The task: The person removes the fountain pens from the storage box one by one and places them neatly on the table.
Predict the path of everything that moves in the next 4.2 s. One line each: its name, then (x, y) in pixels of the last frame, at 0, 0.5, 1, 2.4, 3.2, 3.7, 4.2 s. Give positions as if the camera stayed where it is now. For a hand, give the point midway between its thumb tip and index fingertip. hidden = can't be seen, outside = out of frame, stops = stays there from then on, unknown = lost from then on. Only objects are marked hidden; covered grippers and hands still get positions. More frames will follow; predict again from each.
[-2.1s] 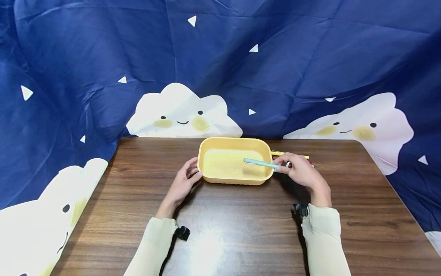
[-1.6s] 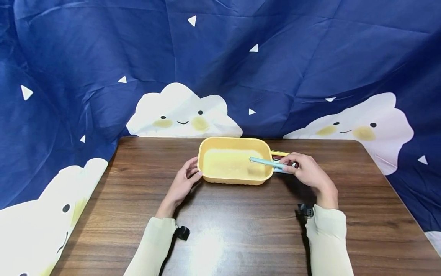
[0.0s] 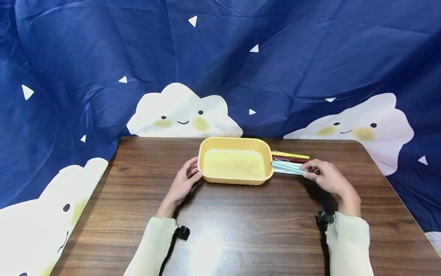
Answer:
right hand: (307, 173) (311, 176) (310, 178) (309, 178) (308, 176) (306, 171) (300, 165)

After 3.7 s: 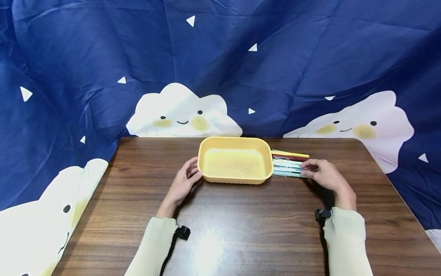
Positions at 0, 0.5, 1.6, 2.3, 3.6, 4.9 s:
right hand: (306, 170) (300, 164) (277, 155) (261, 154) (237, 164) (237, 176)

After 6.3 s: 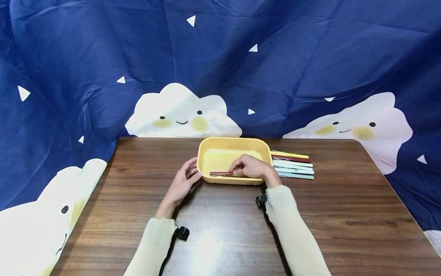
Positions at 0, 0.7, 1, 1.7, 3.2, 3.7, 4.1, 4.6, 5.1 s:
dark red fountain pen: (229, 174) (234, 166) (239, 165) (251, 163) (281, 169) (289, 171) (293, 176) (293, 180) hidden
right hand: (237, 174) (242, 167) (247, 165) (259, 165) (290, 170) (299, 174) (303, 178) (302, 181) unknown

